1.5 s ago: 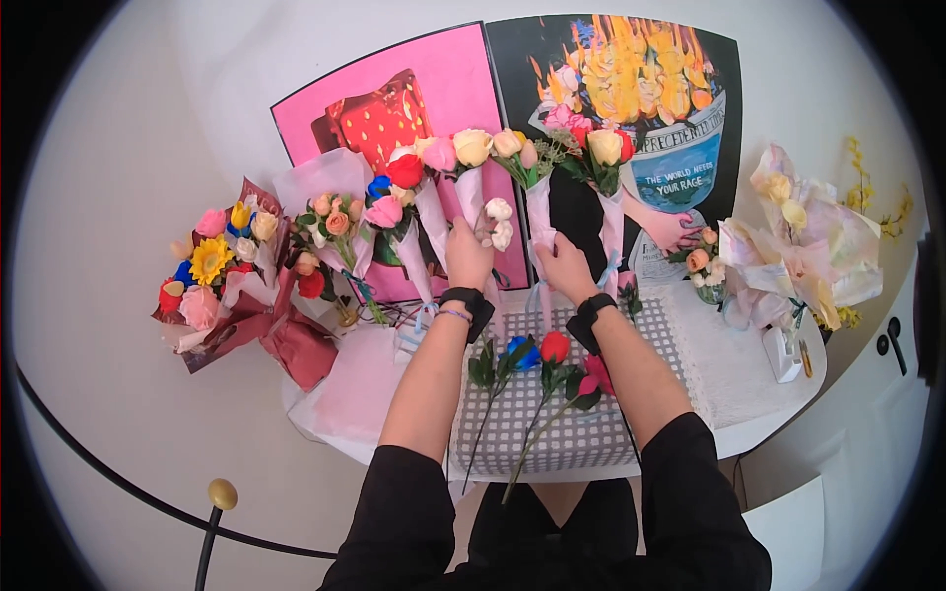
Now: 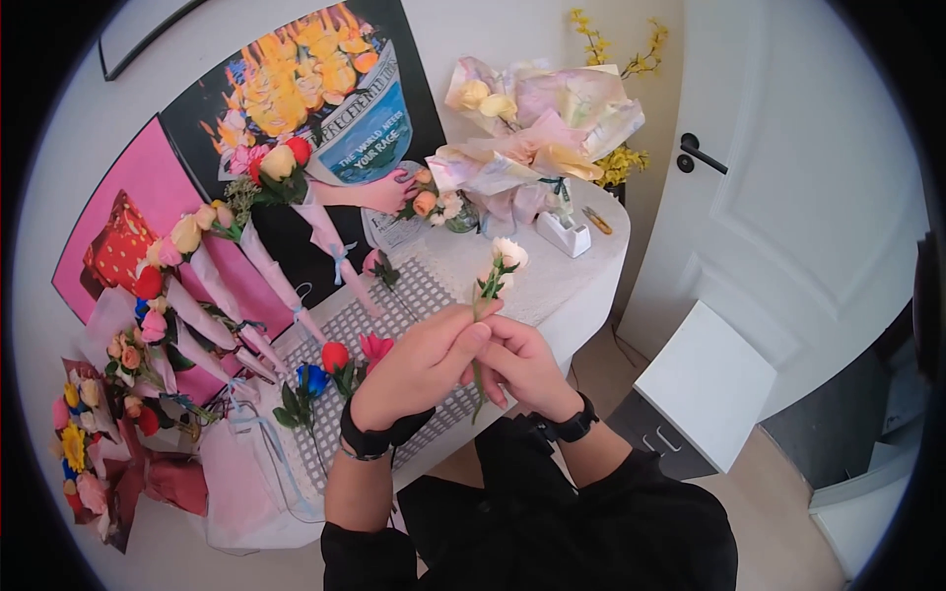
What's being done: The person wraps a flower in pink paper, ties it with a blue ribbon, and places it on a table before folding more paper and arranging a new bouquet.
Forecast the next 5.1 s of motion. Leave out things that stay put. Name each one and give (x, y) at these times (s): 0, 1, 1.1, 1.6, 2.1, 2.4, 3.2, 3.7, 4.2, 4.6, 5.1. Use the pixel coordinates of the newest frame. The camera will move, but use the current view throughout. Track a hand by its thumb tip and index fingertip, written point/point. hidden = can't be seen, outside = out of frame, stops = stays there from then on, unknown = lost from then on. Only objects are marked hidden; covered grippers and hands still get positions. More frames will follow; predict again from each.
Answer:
white spray rose stem: (491, 288) (606, 236) (602, 221) (554, 19) (547, 42) (519, 39) (506, 119) (523, 110) (526, 127) (508, 142) (505, 140)
left hand: (480, 328)/(498, 309) (558, 311)/(549, 316) (553, 302)/(545, 308) (544, 291)/(541, 302) stops
right hand: (473, 342)/(459, 337) (590, 242)/(578, 241) (600, 219)/(588, 217) (566, 15)/(566, 12) (555, 25)/(551, 18) (532, 27)/(526, 18) (524, 119)/(526, 118) (530, 106)/(532, 110) (535, 119)/(529, 113) (541, 114)/(534, 106) (513, 128)/(511, 121)

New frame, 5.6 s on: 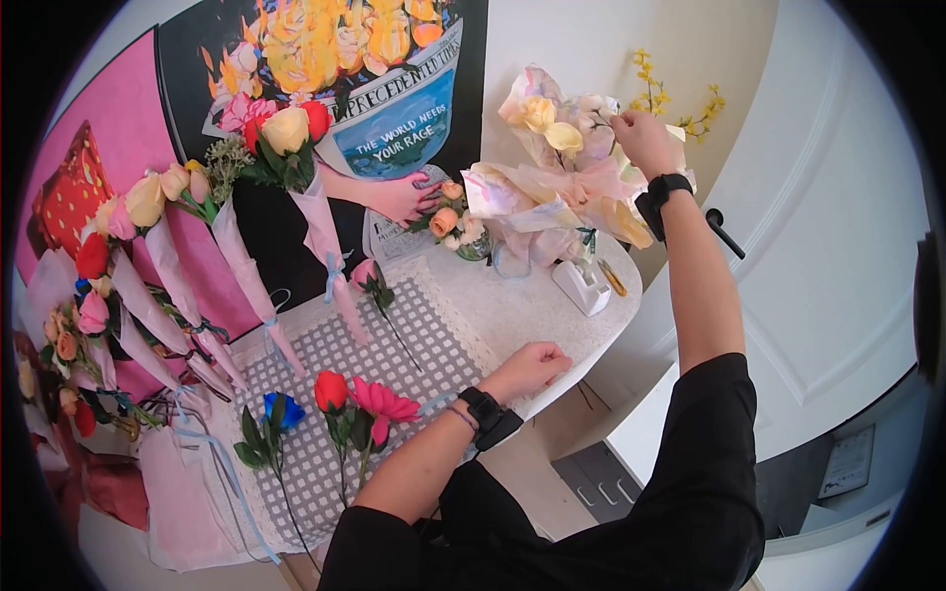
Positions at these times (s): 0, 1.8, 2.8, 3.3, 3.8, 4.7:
white spray rose stem: (603, 127) (597, 112) (658, 154) (625, 120) (632, 159) (637, 161)
right hand: (613, 120)/(616, 127) (604, 106)/(599, 114) (655, 153)/(651, 156) (619, 128)/(620, 141) (633, 153)/(632, 162) (649, 167)/(644, 168)

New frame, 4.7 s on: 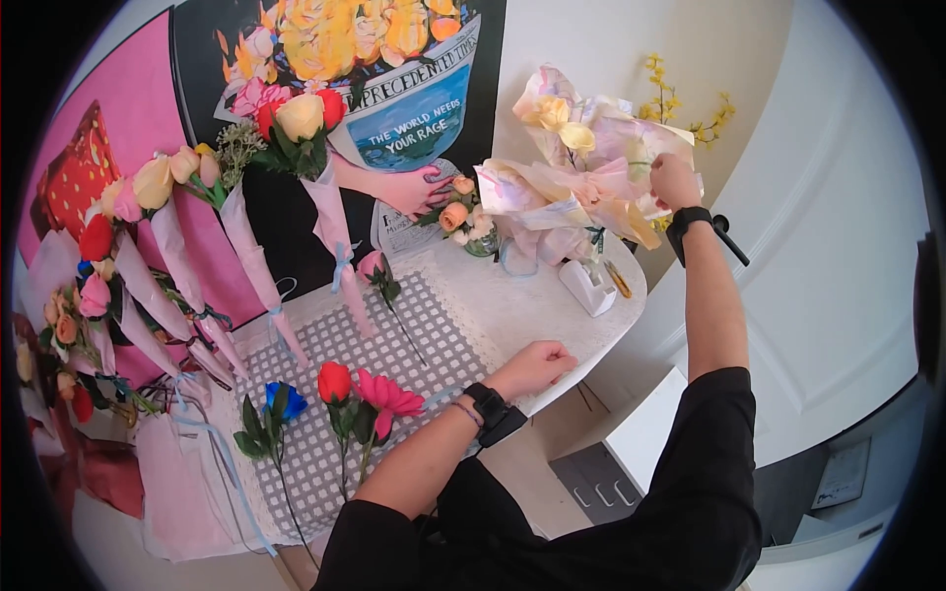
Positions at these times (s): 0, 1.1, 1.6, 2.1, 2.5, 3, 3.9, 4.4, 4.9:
white spray rose stem: (647, 164) (614, 98) (583, 109) (646, 91) (638, 141) (410, 380) (251, 440) (443, 441) (460, 423)
red, white and cream rose bouquet in pink paper: (139, 278) (139, 278) (139, 278) (139, 278) (139, 278) (139, 278) (143, 291) (146, 264) (95, 272)
left hand: (576, 362)/(571, 370) (576, 362)/(569, 371) (576, 363)/(569, 371) (576, 364)/(569, 371) (562, 324)/(562, 325) (412, 514)/(440, 509) (165, 334)/(153, 324) (159, 282)/(149, 281) (107, 295)/(89, 292)
right hand: (659, 171)/(654, 172) (613, 103)/(615, 91) (601, 116)/(596, 108) (647, 102)/(646, 87) (654, 111)/(631, 86) (412, 375)/(389, 321) (264, 473)/(244, 463) (450, 461)/(417, 453) (457, 431)/(431, 424)

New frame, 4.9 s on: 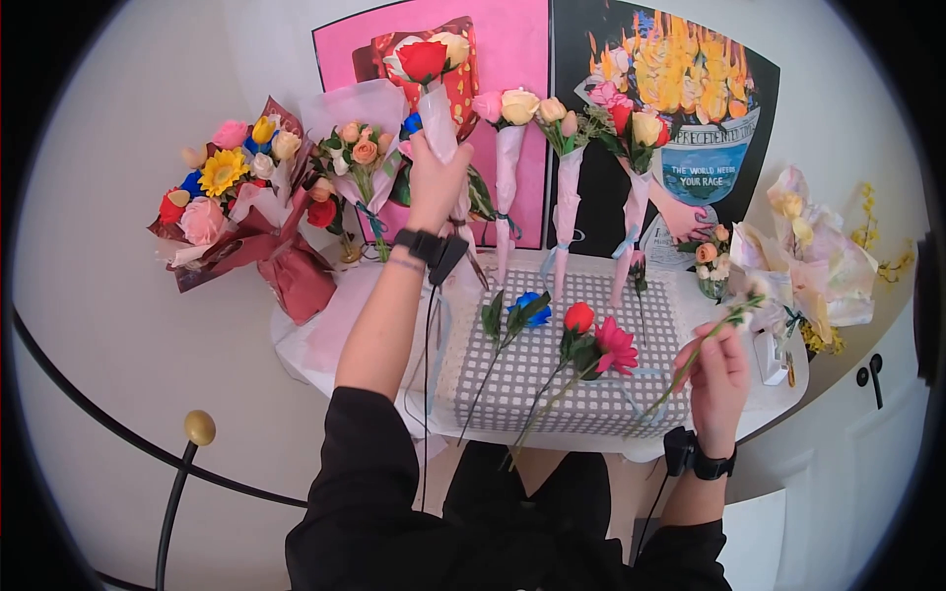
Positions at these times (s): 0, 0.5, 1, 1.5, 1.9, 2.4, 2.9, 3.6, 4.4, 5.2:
white spray rose stem: (712, 334) (735, 163) (706, 148) (642, 169) (599, 199) (571, 210) (620, 188) (610, 218) (622, 242) (580, 232)
red, white and cream rose bouquet in pink paper: (439, 130) (460, 251) (493, 268) (500, 268) (488, 259) (488, 257) (506, 272) (514, 276) (520, 298) (493, 258)
left hand: (467, 148)/(438, 137) (493, 292)/(458, 256) (522, 320)/(485, 269) (526, 317)/(489, 269) (520, 313)/(489, 268) (520, 313)/(493, 270) (532, 322)/(504, 278) (537, 328)/(508, 277) (542, 339)/(517, 288) (519, 311)/(506, 276)
right hand: (709, 337)/(695, 330) (759, 165)/(751, 145) (714, 148)/(706, 137) (569, 188)/(568, 211) (533, 273)/(530, 246) (584, 230)/(583, 194) (606, 201)/(618, 155) (582, 233)/(597, 161) (586, 237)/(581, 166) (640, 264)/(625, 247)

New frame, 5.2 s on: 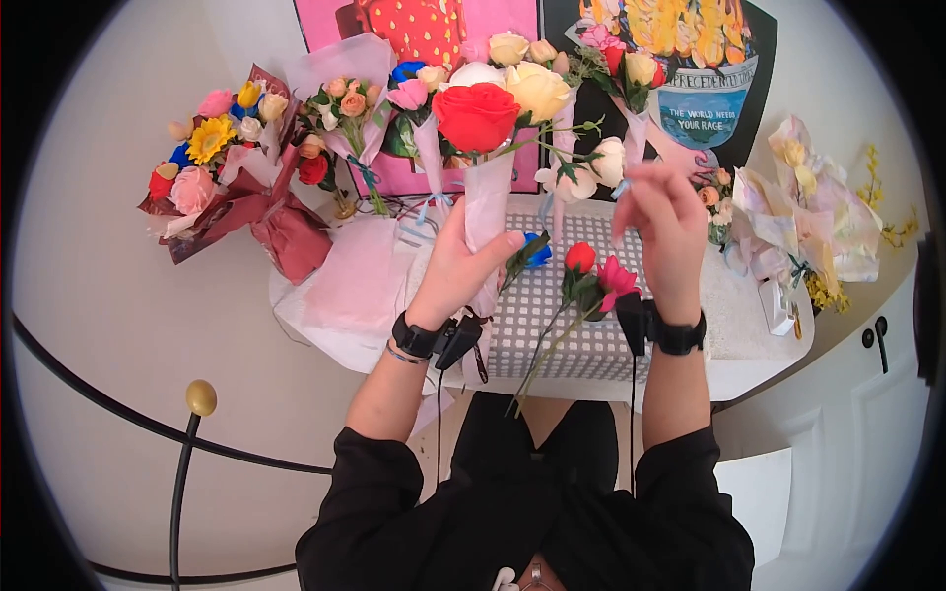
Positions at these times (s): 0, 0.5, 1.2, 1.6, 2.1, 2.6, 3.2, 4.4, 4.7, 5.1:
white spray rose stem: (576, 160) (705, 213) (711, 209) (708, 222) (787, 260) (765, 312) (737, 306) (696, 317) (704, 369) (764, 305)
red, white and cream rose bouquet in pink paper: (488, 192) (589, 247) (584, 249) (583, 254) (485, 154) (442, 98) (443, 118) (453, 199) (448, 198) (411, 172)
left hand: (517, 241)/(502, 208) (590, 296)/(570, 237) (588, 298)/(565, 242) (596, 304)/(572, 254) (505, 186)/(473, 163) (463, 103)/(439, 106) (471, 150)/(460, 131) (476, 213)/(432, 191) (472, 211)/(431, 200) (462, 191)/(426, 188)
right hand: (640, 185)/(624, 169) (633, 221)/(625, 216) (646, 222)/(632, 214) (616, 232)/(609, 242) (822, 281)/(806, 254) (793, 312)/(778, 302) (755, 300)/(740, 296) (721, 389)/(731, 306) (710, 403)/(713, 331) (711, 281)/(705, 256)

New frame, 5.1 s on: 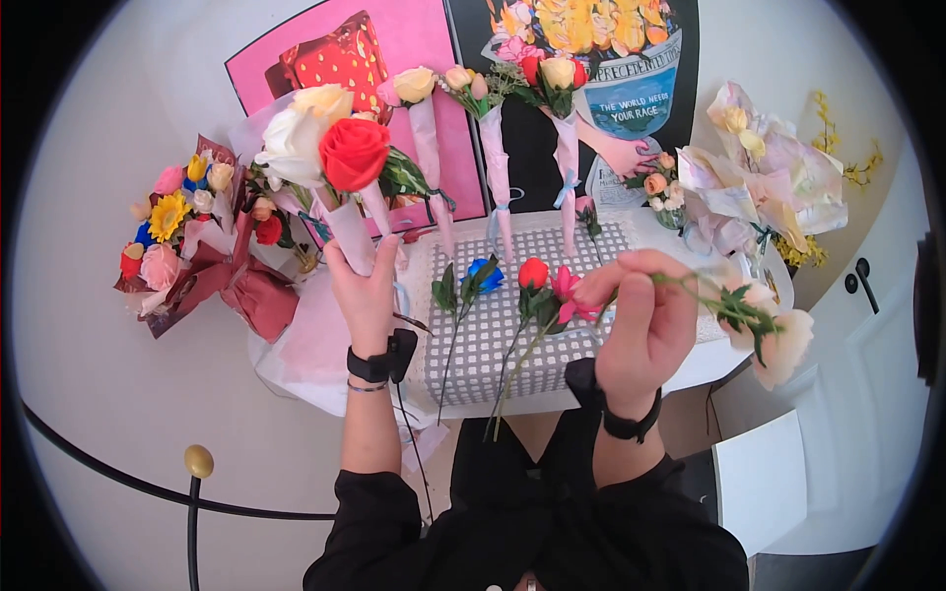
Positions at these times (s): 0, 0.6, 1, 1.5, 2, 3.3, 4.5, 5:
white spray rose stem: (695, 295) (694, 254) (694, 261) (671, 276) (667, 280) (743, 287) hidden hidden
red, white and cream rose bouquet in pink paper: (347, 225) (348, 194) (369, 168) (373, 157) (373, 156) (374, 165) stops
tulip bouquet in pink paper with blue ribbon: (497, 160) (497, 160) (497, 160) (497, 160) (497, 160) (478, 101) (488, 215) (495, 218)
left hand: (391, 237)/(360, 239) (376, 208)/(363, 214) (391, 182)/(377, 188) (400, 167)/(388, 171) (399, 164)/(373, 170) (515, 95)/(481, 100) (484, 190)/(508, 204) (495, 200)/(518, 216)
right hand: (628, 283)/(617, 258) (678, 250)/(664, 235) (666, 258)/(652, 252) (630, 274)/(627, 253) (636, 279)/(630, 262) (733, 282)/(715, 258) (513, 318)/(509, 312) (518, 317)/(505, 310)

